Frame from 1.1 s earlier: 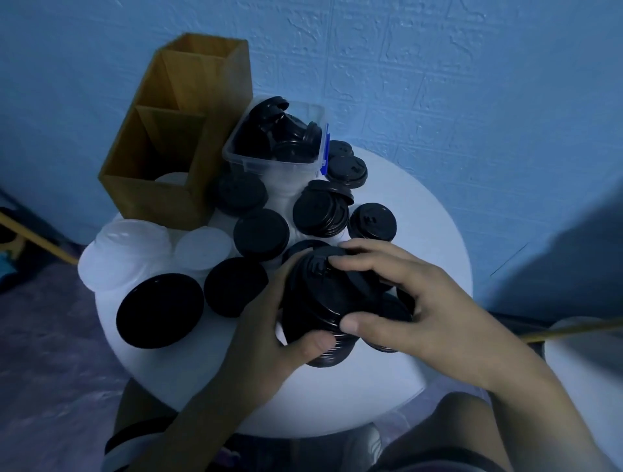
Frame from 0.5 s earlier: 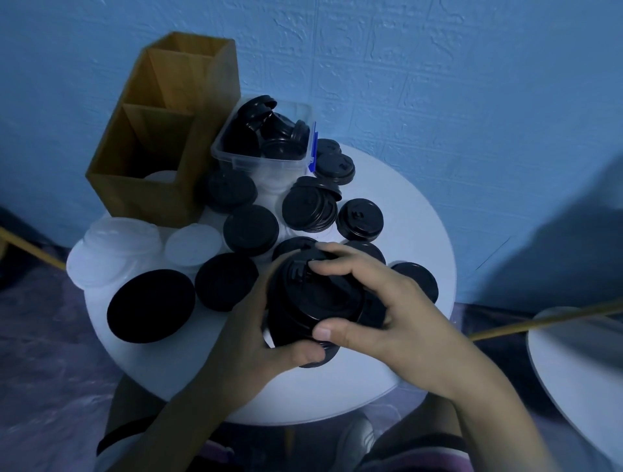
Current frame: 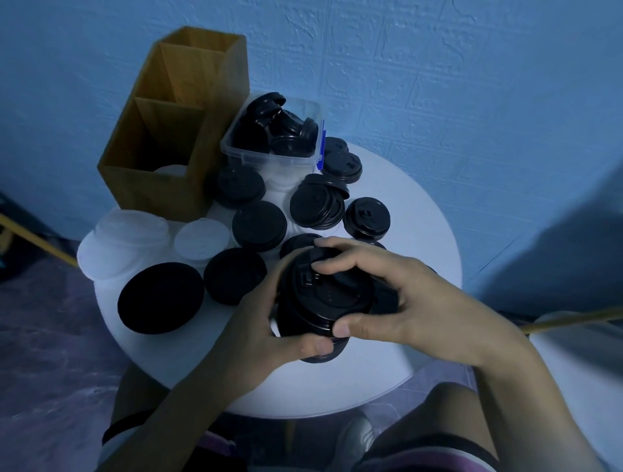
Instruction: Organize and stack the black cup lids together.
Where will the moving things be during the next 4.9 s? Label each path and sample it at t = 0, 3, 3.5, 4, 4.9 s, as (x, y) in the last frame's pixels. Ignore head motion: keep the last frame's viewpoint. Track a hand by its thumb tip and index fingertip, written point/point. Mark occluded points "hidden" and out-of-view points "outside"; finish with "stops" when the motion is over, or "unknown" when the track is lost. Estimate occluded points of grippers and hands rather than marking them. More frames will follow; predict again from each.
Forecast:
tall stack of black cup lids: (313, 321) hidden hidden (322, 289) (316, 306)
black cup lid: (329, 284) hidden hidden (327, 270) hidden
black cup lid: (343, 165) (343, 165) (343, 165) (341, 158) (319, 259)
right hand: (333, 331)/(313, 275) (382, 291)/(396, 247) (362, 170)/(364, 156) (329, 172)/(343, 160) (344, 307)/(319, 244)

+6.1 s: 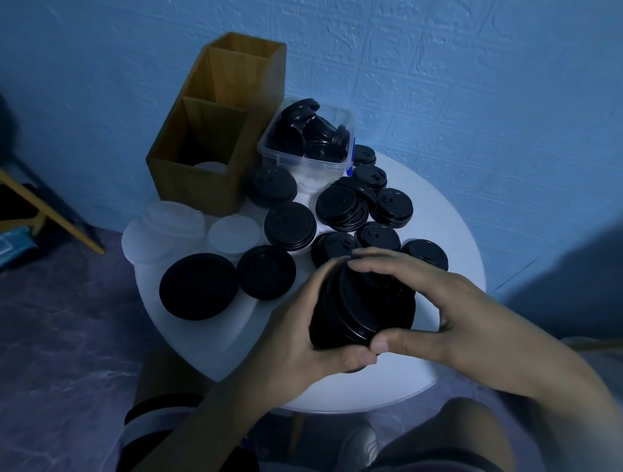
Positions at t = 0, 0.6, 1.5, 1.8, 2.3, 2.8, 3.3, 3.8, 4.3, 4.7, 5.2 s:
tall stack of black cup lids: (349, 321) (348, 321) (359, 322) (358, 321) (352, 316) hidden hidden hidden hidden hidden (328, 274)
black cup lid: (376, 295) (370, 295) (375, 297) (371, 298) (363, 292) hidden hidden hidden hidden hidden (334, 258)
black cup lid: (301, 109) (301, 109) (301, 109) (301, 109) (301, 109) (301, 109) (301, 109) (301, 109) (303, 103) (305, 97) (308, 89)
left hand: (371, 348)/(362, 261) (371, 354)/(367, 263) (344, 301)/(358, 257) (343, 300)/(352, 257) (347, 305)/(347, 254) unknown
right hand: (370, 348)/(348, 271) (366, 347)/(343, 270) (381, 331)/(373, 257) (391, 308)/(371, 258) (387, 304)/(367, 257) unknown

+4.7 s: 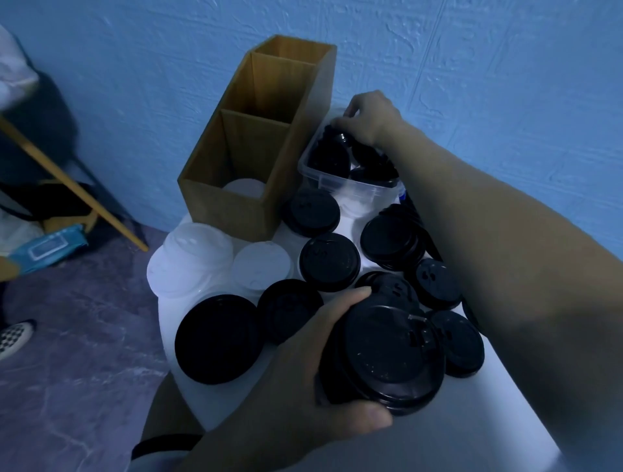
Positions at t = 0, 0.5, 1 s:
tall stack of black cup lids: hidden (380, 360) (378, 372)
black cup lid: (357, 110) (361, 102) (413, 341)

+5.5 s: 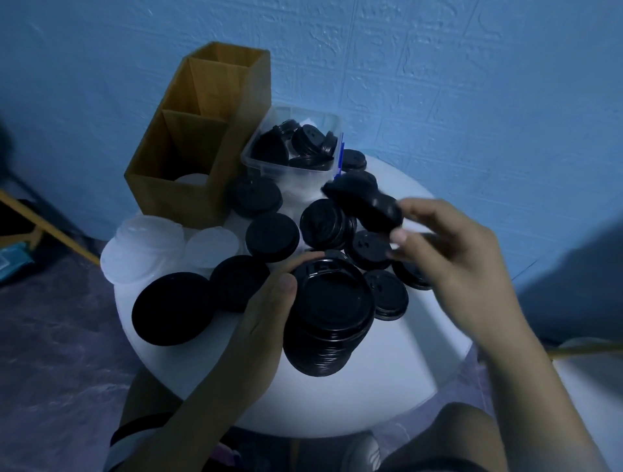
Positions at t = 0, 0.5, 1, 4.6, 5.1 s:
tall stack of black cup lids: hidden hidden (321, 326) (348, 358) (476, 234)
black cup lid: (363, 201) (349, 291) (338, 297) (362, 338) (506, 200)
right hand: (392, 234)/(388, 213) (348, 330)/(379, 315) (333, 346)/(329, 262) (358, 396)/(387, 303) (519, 246)/(528, 183)

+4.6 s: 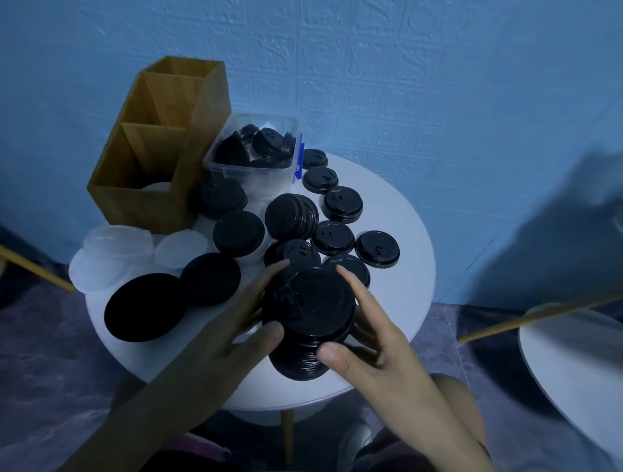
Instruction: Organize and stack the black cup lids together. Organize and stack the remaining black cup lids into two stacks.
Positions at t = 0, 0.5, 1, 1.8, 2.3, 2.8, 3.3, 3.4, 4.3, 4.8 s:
tall stack of black cup lids: (307, 324) (413, 207) (405, 183) (389, 188) stops
black cup lid: (313, 302) (428, 173) (414, 155) (401, 163) stops
black cup lid: (377, 248) (377, 248) (377, 248) (377, 248) (377, 248) (366, 263) (370, 278) (368, 293) (330, 322) (324, 321)
black cup lid: (349, 272) (349, 272) (349, 272) (349, 272) (349, 272) (349, 272) (349, 272) (349, 272) (320, 327) (316, 328)
black cup lid: (295, 256) (295, 256) (295, 256) (295, 256) (293, 258) (292, 284) (300, 266) stops
right hand: (315, 352)/(333, 270) (440, 210)/(446, 158) (419, 176)/(425, 146) (402, 234)/(424, 221) (358, 274)/(363, 255) (367, 275)/(369, 262) (370, 284)/(376, 264) (365, 304)/(371, 278) (329, 346)/(321, 306) (325, 348)/(312, 309)

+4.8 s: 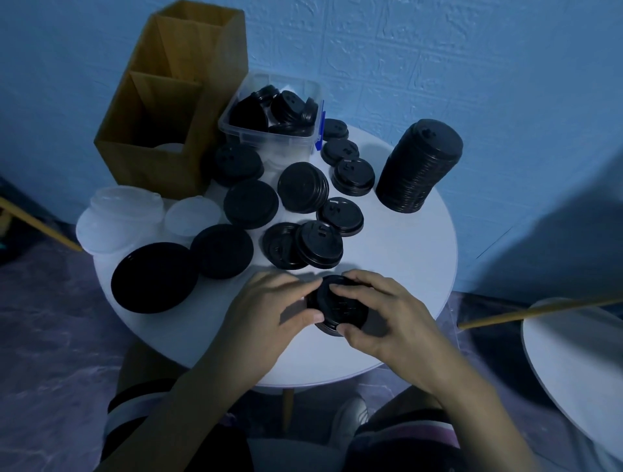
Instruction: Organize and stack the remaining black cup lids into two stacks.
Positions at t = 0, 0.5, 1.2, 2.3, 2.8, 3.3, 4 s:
black cup lid: (341, 302) (322, 297) (321, 294) hidden hidden hidden hidden
black cup lid: (336, 309) (322, 304) (321, 300) (335, 309) (334, 309) (313, 307) (314, 305)
black cup lid: (319, 243) (319, 243) (310, 241) (339, 297) (337, 298) (314, 298) (314, 297)
black cup lid: (283, 245) (283, 245) (283, 245) (283, 245) (283, 245) (283, 245) (351, 240)
left hand: (321, 313)/(323, 276) (319, 318)/(311, 269) (311, 312)/(307, 272) (326, 309)/(321, 275) (320, 314)/(316, 285) (306, 321)/(303, 278) (315, 323)/(301, 283)
right hand: (342, 329)/(330, 288) (333, 324)/(329, 270) (309, 251)/(324, 242) (342, 325)/(334, 279) (337, 324)/(332, 278) (346, 268)/(325, 247) (373, 243)/(369, 248)

